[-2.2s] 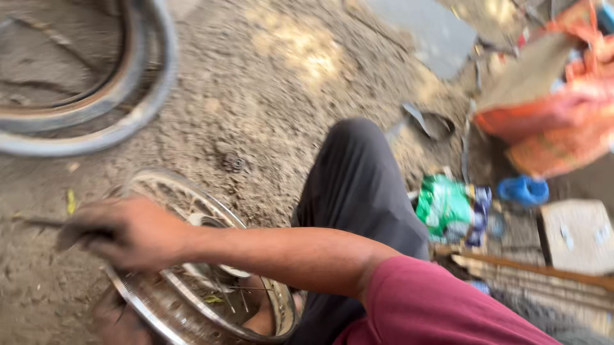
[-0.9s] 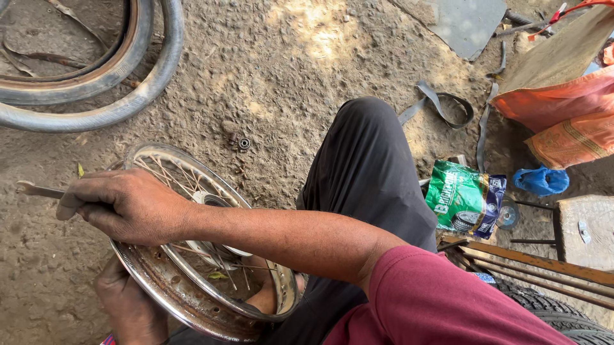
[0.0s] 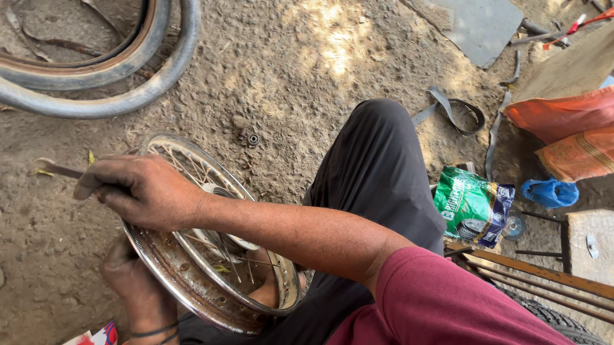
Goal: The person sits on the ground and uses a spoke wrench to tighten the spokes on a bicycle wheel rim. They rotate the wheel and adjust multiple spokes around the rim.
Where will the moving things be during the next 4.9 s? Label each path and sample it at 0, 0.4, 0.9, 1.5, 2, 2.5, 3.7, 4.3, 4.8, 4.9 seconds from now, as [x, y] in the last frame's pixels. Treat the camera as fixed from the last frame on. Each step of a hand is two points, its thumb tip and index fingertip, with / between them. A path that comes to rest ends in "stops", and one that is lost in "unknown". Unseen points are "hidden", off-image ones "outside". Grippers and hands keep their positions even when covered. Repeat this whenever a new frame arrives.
spoked metal wheel rim: [211, 235] [209, 238] [209, 239] [210, 242] [211, 241] [224, 243] [181, 232] [166, 266] [180, 244] [186, 250]
small metal spoke wrench: [82, 175] [81, 175] [80, 175] [87, 177] [86, 175] [159, 154] [245, 163] [230, 172] [192, 228] [185, 238]
left hand: [148, 228]/[149, 216] [153, 234]/[156, 224] [151, 232]/[158, 221] [157, 229]/[162, 220] [153, 230]/[163, 227] [142, 234]/[132, 215] [111, 285]/[107, 278] [77, 261]/[71, 251] [122, 256]/[112, 212] [103, 251]/[122, 238]
right hand: [102, 199]/[87, 194] [100, 199]/[80, 192] [102, 198]/[82, 193] [104, 196]/[85, 192] [105, 198]/[83, 190] [153, 163]/[135, 158] [247, 163]/[246, 165] [212, 176]/[207, 182] [174, 240]/[157, 231] [169, 233]/[164, 234]

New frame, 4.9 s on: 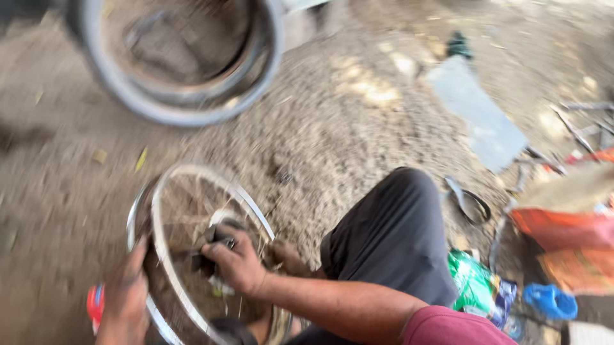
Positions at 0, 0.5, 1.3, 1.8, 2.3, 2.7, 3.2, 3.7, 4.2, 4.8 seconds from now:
spoked metal wheel rim: [206, 261] [220, 250] [212, 254] [210, 254] [213, 246] [217, 253] [216, 249] [212, 248] [207, 246] [213, 247]
small metal spoke wrench: [217, 249] [238, 253] [231, 262] [211, 253] [226, 258] [200, 231] [214, 220] [222, 241] [230, 254] [219, 229]
left hand: [141, 240]/[156, 232] [184, 278]/[187, 277] [159, 252]/[170, 251] [168, 253]/[177, 246] [170, 266]/[179, 256] [177, 264]/[191, 266] [179, 263]/[190, 273] [173, 264]/[188, 267] [169, 268]/[186, 266] [181, 270]/[184, 260]
right hand: [206, 241]/[200, 240] [229, 252]/[221, 255] [217, 259]/[219, 263] [220, 243]/[213, 251] [227, 253]/[225, 255] [195, 227]/[193, 223] [208, 230]/[210, 229] [223, 242]/[224, 237] [217, 257]/[222, 254] [213, 240]/[215, 235]

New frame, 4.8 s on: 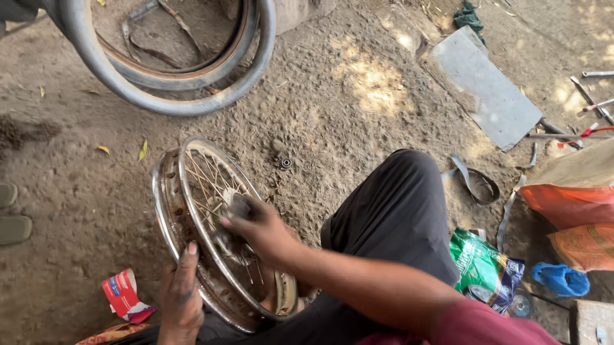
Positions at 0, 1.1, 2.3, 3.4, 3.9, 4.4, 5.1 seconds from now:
spoked metal wheel rim: [224, 235] [269, 222] [269, 219] [271, 221] [270, 226] [272, 225] [275, 225]
small metal spoke wrench: [228, 216] [295, 188] [282, 195] stops
left hand: [195, 257]/[197, 248] [243, 224]/[245, 213] [268, 209]/[272, 205] [263, 211]/[267, 207] [256, 212]/[255, 197] [259, 211]/[263, 200] [266, 213]/[268, 199]
right hand: [223, 226]/[225, 222] [278, 183]/[274, 192] [271, 207]/[271, 189] [268, 211]/[269, 193] [266, 213]/[266, 191] [267, 216]/[265, 195] [268, 216]/[270, 198]

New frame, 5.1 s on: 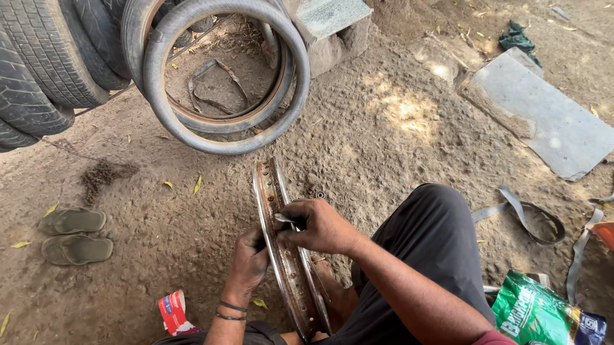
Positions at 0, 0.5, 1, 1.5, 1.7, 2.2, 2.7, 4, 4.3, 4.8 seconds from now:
right hand: [280, 241]/[283, 225] [278, 239]/[284, 222] [279, 236]/[283, 219] [278, 238]/[284, 221] [279, 236]/[284, 219] [280, 235]/[283, 216] [278, 232]/[280, 214] [278, 231]/[284, 222] stops

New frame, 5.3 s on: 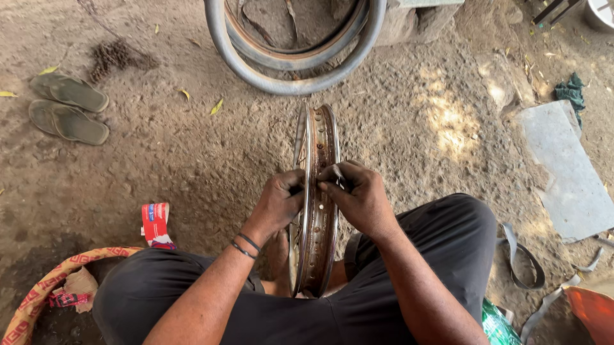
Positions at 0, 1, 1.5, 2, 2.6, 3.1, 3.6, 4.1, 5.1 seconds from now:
spoked metal wheel rim: [317, 201] [318, 203] [318, 204] [328, 199] [327, 193] [330, 202] [273, 203] [265, 207] [275, 201]
small metal spoke wrench: [342, 179] [344, 187] [343, 184] [380, 167] [362, 173] [351, 171] [280, 237] [316, 193] [280, 192]
left hand: [313, 192]/[315, 195] [315, 191]/[316, 193] [314, 193]/[316, 193] [311, 195]/[311, 190] [303, 166]/[304, 175] [306, 165]/[303, 175] [209, 161]/[227, 164] [214, 158]/[227, 166] [240, 190]/[248, 196]
right hand: [324, 188]/[324, 184] [322, 189]/[327, 180] [325, 192]/[325, 181] [356, 161]/[360, 161] [352, 177]/[357, 177] [334, 168]/[335, 175] [271, 251]/[277, 235] [307, 196]/[312, 202] [287, 189]/[285, 191]

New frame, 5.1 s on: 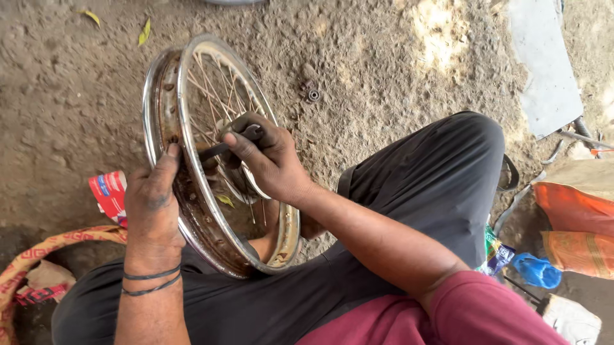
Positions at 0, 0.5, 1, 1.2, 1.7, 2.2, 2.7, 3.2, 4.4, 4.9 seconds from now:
spoked metal wheel rim: [223, 156] [223, 154] [214, 157] [205, 159] [205, 173] [196, 186] [187, 156] [184, 179] [221, 166] [236, 160]
small metal spoke wrench: [228, 146] [225, 168] [228, 162] [228, 162] [234, 160] [228, 169] [218, 145] [228, 153] [275, 133] [318, 102]
left hand: [168, 148]/[182, 153] [169, 149]/[183, 142] [173, 153]/[191, 151] [173, 157]/[192, 166] [170, 157]/[190, 159] [168, 157]/[193, 162] [173, 140]/[193, 170] [163, 146]/[190, 157] [173, 137]/[185, 135] [186, 116]/[185, 146]
right hand: [237, 141]/[234, 143] [236, 172]/[229, 166] [233, 144]/[236, 154] [234, 142]/[243, 160] [230, 137]/[242, 151] [228, 156]/[237, 165] [224, 105]/[219, 114] [215, 111]/[220, 124] [280, 141]/[280, 147] [319, 108]/[318, 115]

